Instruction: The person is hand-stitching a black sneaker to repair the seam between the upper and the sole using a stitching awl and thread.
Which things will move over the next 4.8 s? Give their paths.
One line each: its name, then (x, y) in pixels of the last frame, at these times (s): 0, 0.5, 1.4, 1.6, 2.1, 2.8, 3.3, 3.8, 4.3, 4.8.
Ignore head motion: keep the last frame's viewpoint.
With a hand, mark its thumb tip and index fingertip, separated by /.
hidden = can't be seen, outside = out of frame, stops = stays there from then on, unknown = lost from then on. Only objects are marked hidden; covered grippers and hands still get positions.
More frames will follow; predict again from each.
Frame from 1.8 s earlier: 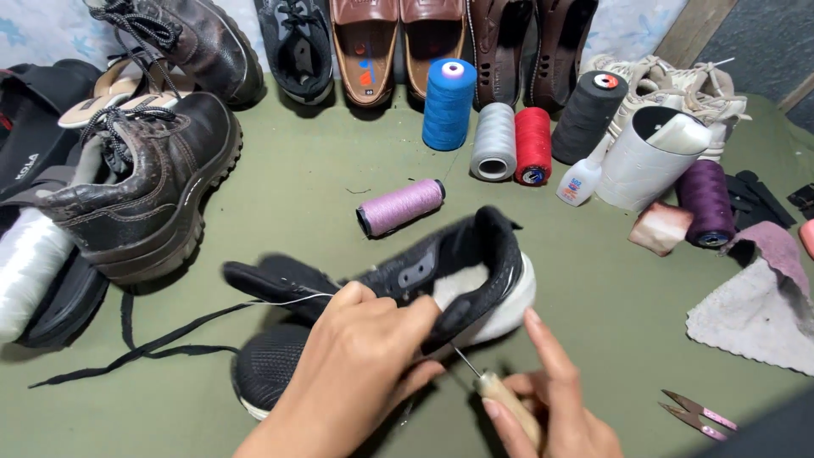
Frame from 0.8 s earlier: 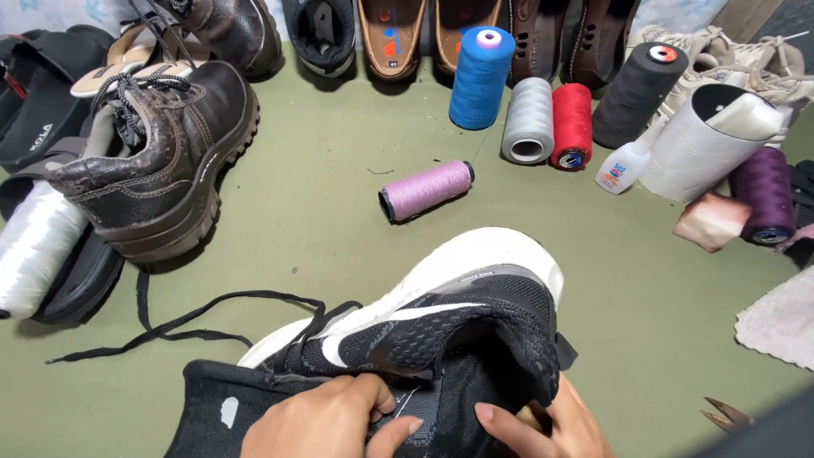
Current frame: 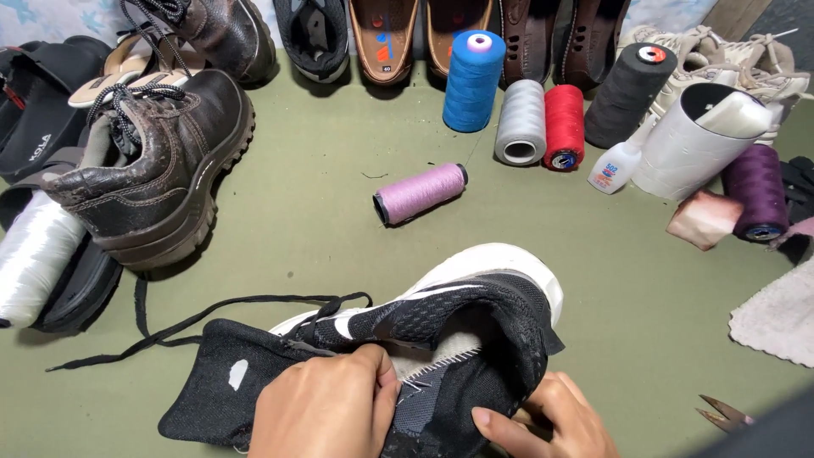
black sneaker with white sole: (394, 341) (393, 333) (389, 334) (390, 332) (384, 317) (392, 332) (401, 336) (398, 322) (404, 312) (407, 309)
wooden-handled stitching awl: (528, 415) (521, 406) hidden hidden (492, 394) (489, 406) (500, 420) (506, 423) (507, 434) (519, 437)
left hand: (391, 374)/(371, 388) (413, 373)/(399, 382) (395, 385)/(396, 394) (399, 380)/(393, 393) (428, 371)/(388, 391) (439, 353)/(421, 400) (440, 358)/(428, 404) (434, 367)/(419, 375) (434, 365)/(421, 349) (433, 361)/(419, 357)
right hand: (481, 416)/(520, 426) (514, 402)/(477, 390) (520, 394)/(477, 376) (521, 393)/(476, 371) (486, 398)/(494, 342) (492, 409)/(475, 387) (499, 428)/(486, 405) (511, 425)/(488, 405) (512, 440)/(491, 413) (529, 431)/(507, 414)

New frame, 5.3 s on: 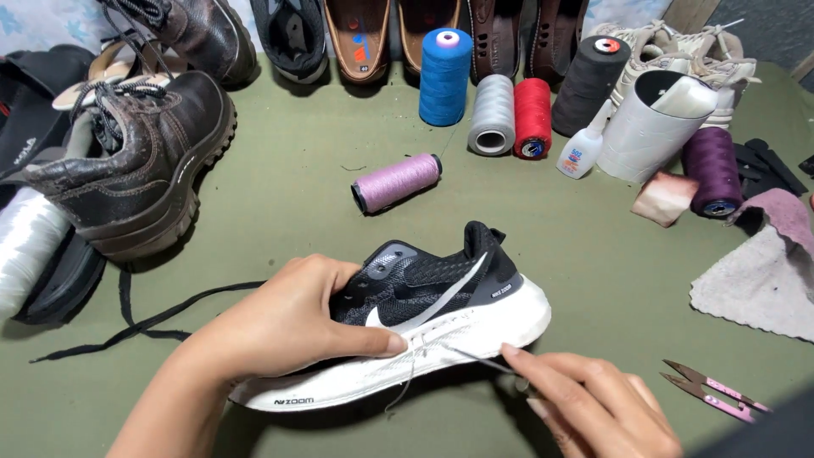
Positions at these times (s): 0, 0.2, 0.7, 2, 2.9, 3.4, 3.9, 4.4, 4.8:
black sneaker with white sole: (401, 318) (394, 294) (389, 275) stops
wooden-handled stitching awl: (521, 382) (521, 357) (496, 308) (478, 302) (480, 306) (474, 304) (469, 312) (477, 323) (485, 329)
left hand: (399, 345)/(370, 335) (392, 321)/(364, 245) (424, 315)/(381, 298) (394, 308)/(377, 306) (395, 313)/(378, 305) (388, 315)/(382, 309) (392, 306)/(386, 303) stops
right hand: (542, 381)/(509, 354) (535, 365)/(511, 342) (515, 329)/(489, 305) (492, 318)/(470, 299) (510, 313)/(475, 300) (493, 321)/(469, 303) (484, 328)/(463, 306) (486, 337)/(470, 313) (496, 344)/(481, 318)

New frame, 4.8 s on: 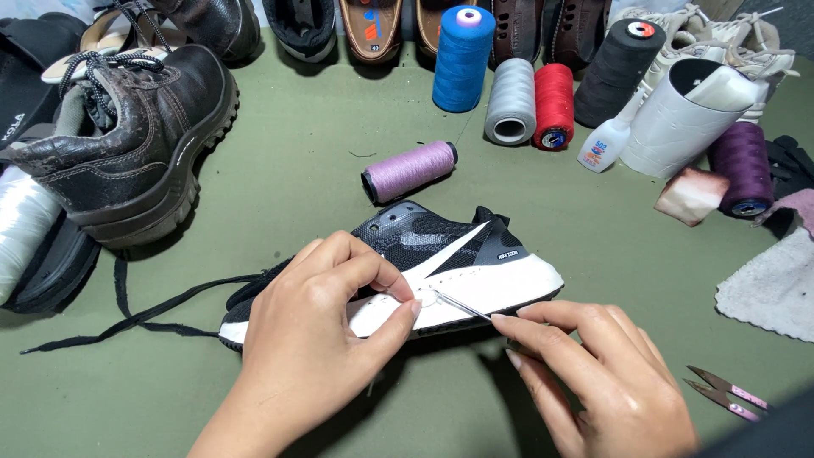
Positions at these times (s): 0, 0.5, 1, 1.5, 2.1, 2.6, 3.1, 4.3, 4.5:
wooden-handled stitching awl: (506, 331) (512, 334) (510, 336) (511, 336) (499, 334) (492, 355) (494, 377) (500, 331) (501, 334)
left hand: (410, 306)/(400, 302) (410, 306)/(400, 302) (410, 306)/(400, 303) (408, 307)/(404, 301) (411, 307)/(416, 293) (413, 306)/(414, 286) (414, 306)/(415, 288) (414, 307)/(406, 289) (412, 305)/(405, 288)
right hand: (517, 346)/(503, 319) (522, 346)/(506, 320) (521, 348)/(504, 324) (521, 347)/(504, 323) (512, 350)/(494, 324) (492, 362)/(479, 331) (490, 368)/(473, 343) (517, 344)/(489, 317) (515, 346)/(488, 321)

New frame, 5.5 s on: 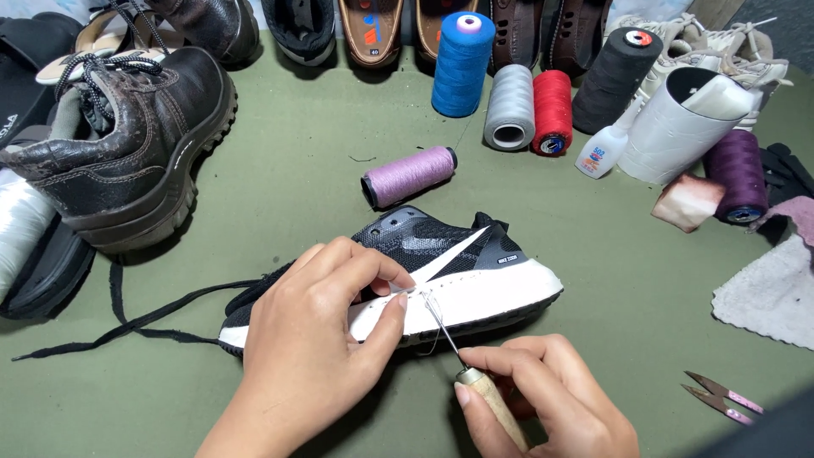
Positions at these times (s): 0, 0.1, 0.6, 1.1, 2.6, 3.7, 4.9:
black sneaker with white sole: (407, 274) (407, 274) (408, 274) (407, 274) (406, 274) (404, 278) (394, 314)
wooden-handled stitching awl: (481, 388) (481, 388) (470, 389) (461, 382) (483, 400) hidden (647, 362)
left hand: (397, 300)/(404, 292) (397, 300)/(404, 292) (398, 302)/(403, 298) (407, 305)/(403, 300) (405, 302)/(402, 299) (413, 291)/(399, 253) (396, 305)/(413, 313)
right hand: (472, 378)/(460, 357) (473, 378)/(460, 357) (460, 381)/(454, 362) (457, 373)/(450, 362) (476, 385)/(469, 385) (585, 324)/(591, 284) (466, 321)/(455, 310)

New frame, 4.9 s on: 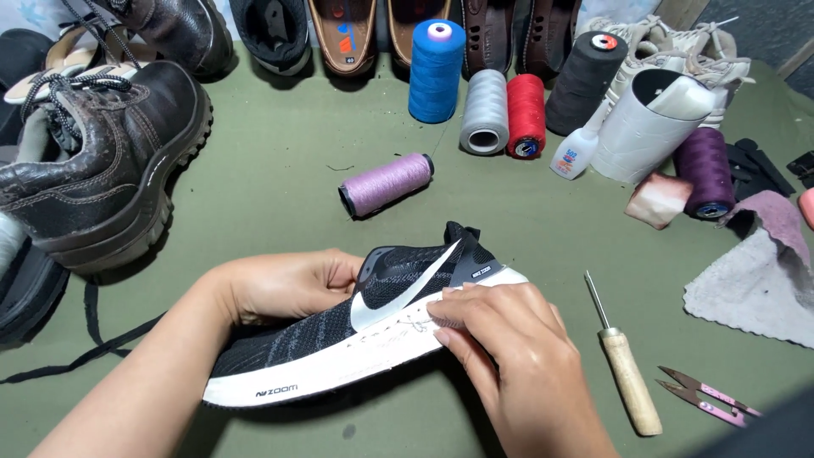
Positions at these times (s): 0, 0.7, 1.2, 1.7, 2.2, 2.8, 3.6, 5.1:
black sneaker with white sole: (375, 324) (375, 324) (375, 333) (373, 337) (373, 336) (372, 337) (367, 357) (396, 343)
wooden-handled stitching awl: (623, 363) (623, 363) (623, 363) (623, 363) (623, 363) (623, 363) (623, 363) (531, 423)
left hand: (378, 315)/(396, 321) (372, 299)/(406, 279) (384, 347)/(398, 343) (387, 312)/(409, 306) (389, 306)/(403, 309) (392, 309)/(404, 307) (322, 241)/(306, 237) (423, 346)/(422, 293)
right hand: (445, 329)/(434, 318) (448, 333)/(439, 322) (447, 335)/(441, 328) (451, 331)/(457, 335) (450, 340)/(460, 338) (464, 322)/(470, 326) (463, 343)/(474, 353) (560, 435)/(525, 384)

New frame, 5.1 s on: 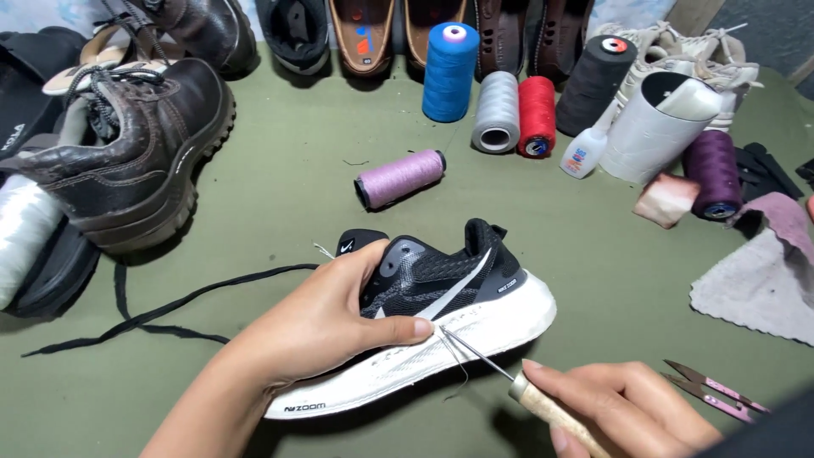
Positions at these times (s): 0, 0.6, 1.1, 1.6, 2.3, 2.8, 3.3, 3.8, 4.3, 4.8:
black sneaker with white sole: (407, 324) (405, 315) (406, 315) (405, 313) (407, 316) (404, 345) (405, 299) (406, 300) (408, 316) (416, 318)
wooden-handled stitching awl: (537, 401) (528, 388) (494, 359) (486, 376) (490, 379) (469, 386) (484, 354) (481, 359) (504, 387) (499, 387)
left hand: (434, 326)/(433, 279) (433, 326)/(426, 283) (430, 326)/(424, 281) (432, 327)/(422, 284) (436, 333)/(419, 294) (452, 378)/(440, 328) (446, 336)/(407, 310) (446, 334)/(396, 327) (446, 351)/(421, 309) (448, 401)/(426, 351)
right hand: (565, 417)/(531, 369) (557, 401)/(518, 366) (527, 369)/(486, 369) (508, 398)/(482, 370) (510, 404)/(487, 379) (497, 387)/(486, 407) (471, 365)/(489, 314) (475, 368)/(472, 343) (493, 387)/(476, 351) (486, 374)/(475, 358)

